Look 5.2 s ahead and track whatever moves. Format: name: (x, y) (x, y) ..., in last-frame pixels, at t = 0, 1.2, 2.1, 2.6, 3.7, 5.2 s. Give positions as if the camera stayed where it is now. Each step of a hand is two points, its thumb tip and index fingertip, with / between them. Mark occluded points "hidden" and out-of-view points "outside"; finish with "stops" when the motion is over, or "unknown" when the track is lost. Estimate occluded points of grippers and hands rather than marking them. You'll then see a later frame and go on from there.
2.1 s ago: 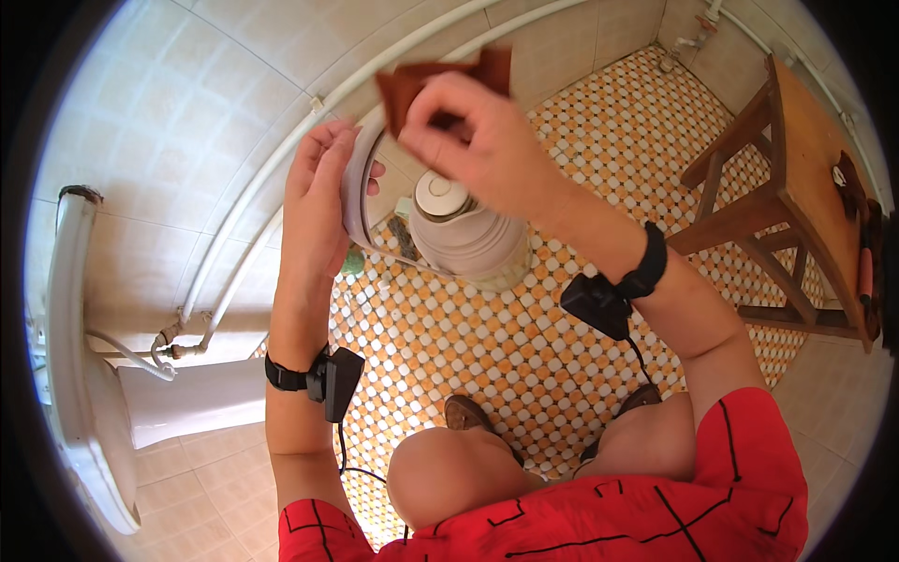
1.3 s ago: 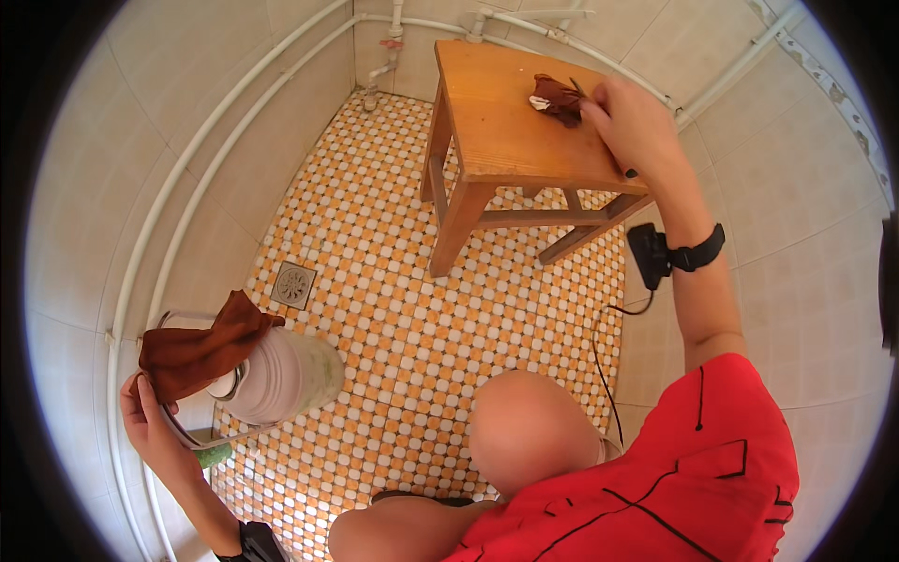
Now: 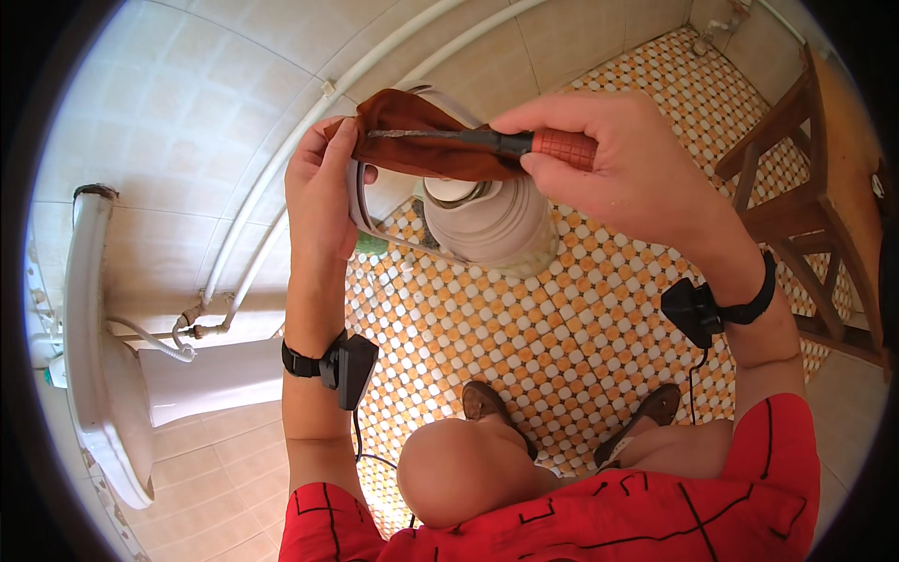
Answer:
brown cleaning cloth: (421, 145) (443, 151) (450, 127) (418, 147) (423, 178) (458, 137)
red-handled screwdriver-like tool: (506, 142) (498, 115) (495, 106) (455, 172) (443, 269) (529, 67)
white thermos flask with carrying handle: (486, 216) (487, 215) (487, 214) (465, 223) (482, 217) (487, 210)
left hand: (347, 123)/(360, 118) (325, 112)/(366, 111) (330, 118)/(359, 114) (309, 126)/(363, 119) (312, 124)/(361, 113) (331, 104)/(372, 98)
right hand: (540, 161)/(515, 130) (532, 121)/(509, 97) (501, 120)/(503, 98) (515, 194)/(503, 171) (487, 311)/(450, 267) (565, 73)/(548, 59)

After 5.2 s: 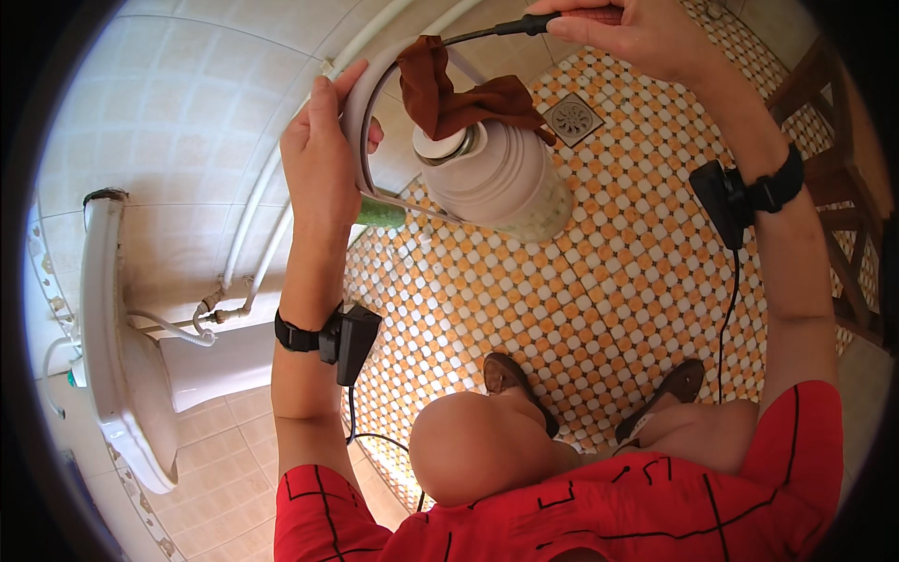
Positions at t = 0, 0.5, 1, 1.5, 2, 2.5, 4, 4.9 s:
brown cleaning cloth: (457, 103) (455, 105) (458, 106) (454, 106) (441, 103) (411, 128) (417, 145) (380, 105)
red-handled screwdriver-like tool: (525, 25) (536, 37) (552, 84) (540, 76) (494, 66) (420, 214) (476, 254) (443, 120)
white thermos flask with carrying handle: (494, 176) (492, 179) (493, 176) (488, 175) (488, 176) (489, 172) (487, 180) (484, 200)
left hand: (322, 81)/(366, 71) (352, 80)/(383, 97) (337, 86)/(373, 95) (332, 86)/(364, 90) (336, 88)/(369, 94) (342, 86)/(382, 92) (345, 86)/(401, 94) (340, 93)/(387, 96)
right hand: (564, 29)/(545, 16) (573, 52)/(559, 36) (575, 85)/(550, 75) (562, 84)/(543, 67) (522, 78)/(506, 56) (471, 258)/(447, 212) (487, 275)/(450, 229) (408, 79)/(403, 112)

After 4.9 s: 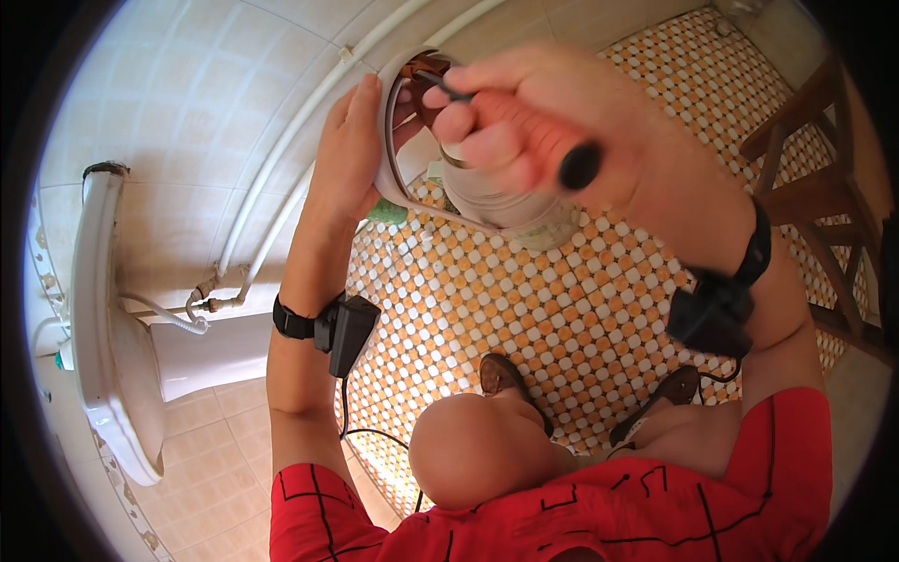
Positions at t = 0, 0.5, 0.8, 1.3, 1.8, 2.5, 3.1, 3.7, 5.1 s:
brown cleaning cloth: (423, 84) (469, 98) (469, 115) (458, 95) (472, 65) (452, 56) (468, 84) (475, 118) (476, 78)
red-handled screwdriver-like tool: (485, 107) (460, 210) (477, 235) (543, 121) (543, 111) (500, 96) (540, 94) (500, 229) (553, 99)
white thermos flask with carrying handle: (506, 194) (532, 148) (532, 162) (508, 169) (529, 168) (508, 180) (519, 168) (529, 155) (528, 163)
left hand: (370, 73)/(416, 82) (374, 69)/(425, 74) (370, 74)/(423, 79) (362, 69)/(406, 75) (355, 75)/(404, 68) (367, 70)/(401, 66) (372, 68)/(416, 63) (370, 68)/(412, 68) (361, 72)/(403, 68)
right hand: (453, 62)/(447, 94) (469, 225)/(439, 201) (480, 252)/(448, 210) (544, 135)/(487, 140) (537, 78)/(491, 90) (509, 82)/(514, 146) (506, 92)/(527, 149) (511, 243)/(457, 209) (559, 105)/(523, 68)

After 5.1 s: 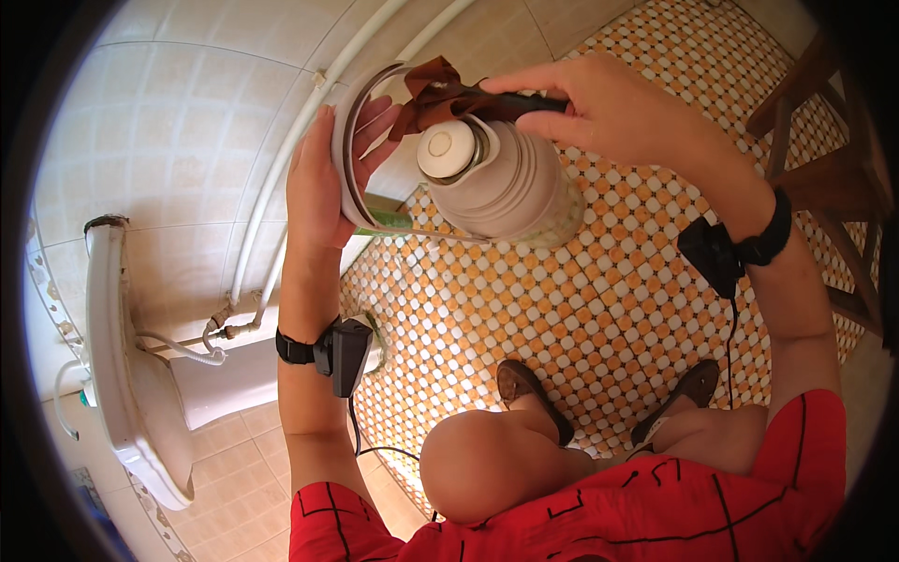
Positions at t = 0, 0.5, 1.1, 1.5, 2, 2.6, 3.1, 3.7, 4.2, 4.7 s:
brown cleaning cloth: (438, 96) (449, 103) (454, 99) (440, 88) (433, 65) (221, 218) (362, 256) (409, 209) (397, 185) (318, 144)
red-handled screwdriver-like tool: (524, 105) (425, 62) (522, 78) (529, 57) (497, 31) (202, 181) (447, 276) (449, 264) (442, 273) (380, 45)
white thermos flask with carrying handle: (500, 183) (500, 181) (499, 179) (501, 180) (507, 177) (478, 182) (478, 182) (477, 177) (473, 175) (412, 199)
left hand: (323, 108)/(369, 93) (352, 115)/(352, 86) (349, 112)/(351, 81) (365, 128)/(345, 89) (403, 154)/(390, 127) (373, 202)/(357, 162) (345, 254)/(353, 239) (407, 213)/(429, 199) (395, 183)/(417, 180) (353, 147)/(364, 128)
right hand: (531, 111)/(487, 76) (463, 50)/(451, 40) (520, 84)/(482, 62) (528, 71)/(489, 46) (508, 46)/(466, 19) (172, 183)/(172, 152) (444, 290)/(433, 265) (449, 277)/(451, 255) (442, 282)/(436, 262) (332, 83)/(353, 65)

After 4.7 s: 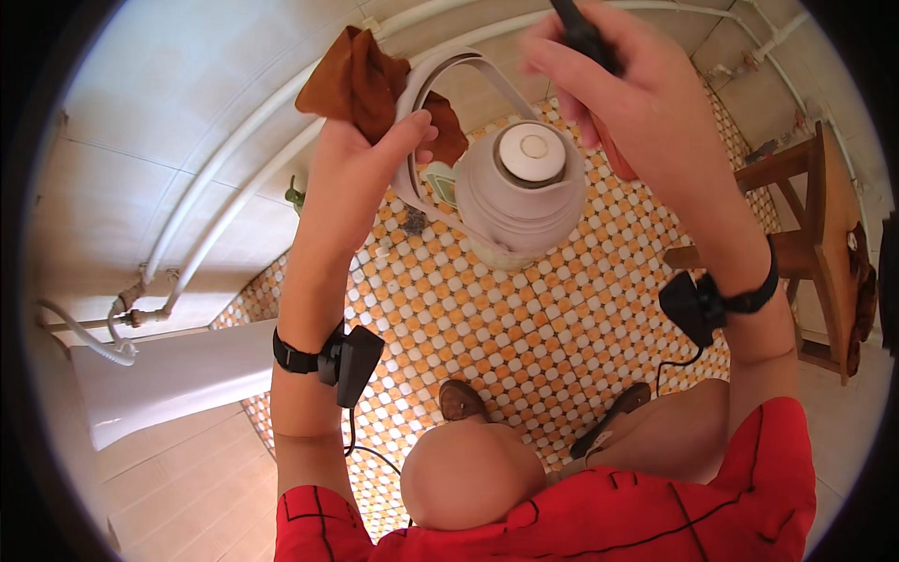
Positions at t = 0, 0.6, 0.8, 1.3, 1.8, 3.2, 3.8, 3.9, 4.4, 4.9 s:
brown cleaning cloth: (368, 93) (637, 32) (709, 91) (449, 64) (464, 90) (473, 99) (469, 100) (474, 101) (481, 105) (496, 109)
red-handled screwdriver-like tool: (587, 42) (731, 98) (746, 115) (546, 11) (574, 47) (543, 156) (549, 162) (542, 171) (543, 140) (555, 129)
white thermos flask with carrying handle: (518, 194) (599, 202) (594, 201) (621, 206) (593, 204) (597, 211) (594, 213) (595, 213) (594, 212) (591, 205)
left hand: (424, 113)/(423, 99) (380, 112)/(335, 103) (371, 117)/(356, 101) (359, 106)/(411, 109) (371, 90)/(396, 93) (376, 101)/(375, 88) (366, 94)/(394, 77) (371, 94)/(395, 78) (372, 125)/(385, 103) (376, 137)/(404, 139)
right hand: (522, 38)/(517, 33) (771, 16)/(731, 1) (760, 15)/(738, 20) outside (556, 51)/(554, 48) (559, 169)/(525, 173) (566, 175)/(542, 180) (559, 183)/(538, 190) (561, 148)/(524, 129) (580, 133)/(558, 109)

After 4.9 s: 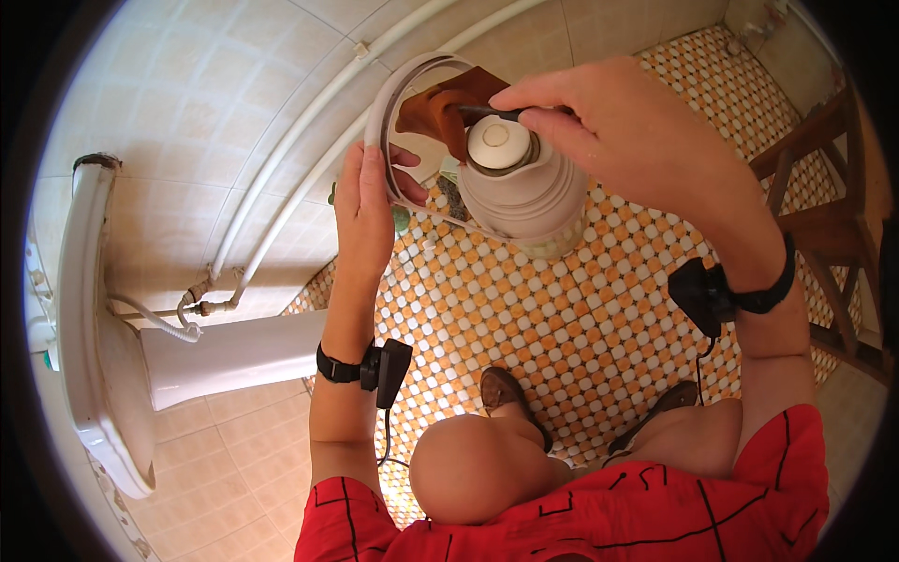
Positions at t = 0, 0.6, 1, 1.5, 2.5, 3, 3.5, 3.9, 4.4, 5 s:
brown cleaning cloth: (447, 108) (447, 93) (445, 105) (457, 89) (438, 86) (385, 82) (412, 142) (402, 106) (425, 154) (408, 159)
red-handled screwdriver-like tool: (511, 114) (486, 70) (466, 37) (485, 17) (498, 34) (467, 98) (438, 169) (437, 176) (435, 184) (437, 136)
white thermos flask with carrying handle: (523, 185) (520, 181) (520, 180) (512, 178) (508, 177) (492, 186) (501, 206) (509, 202) (484, 201) (514, 207)
left hand: (369, 148)/(403, 143) (362, 132)/(391, 115) (364, 127)/(402, 113) (373, 113)/(405, 98) (349, 134)/(387, 122) (372, 125)/(400, 101) (364, 122)/(399, 96) (366, 114)/(411, 92) (360, 116)/(404, 91) (347, 121)/(402, 98)
right hand: (535, 113)/(514, 93) (504, 60)/(500, 53) (512, 27)/(472, 27) (522, 23)/(479, 20) (524, 45)/(511, 39) (425, 102)/(443, 77) (536, 177)/(491, 145) (469, 152)/(445, 131) (533, 228)/(509, 201) (548, 160)/(486, 125)

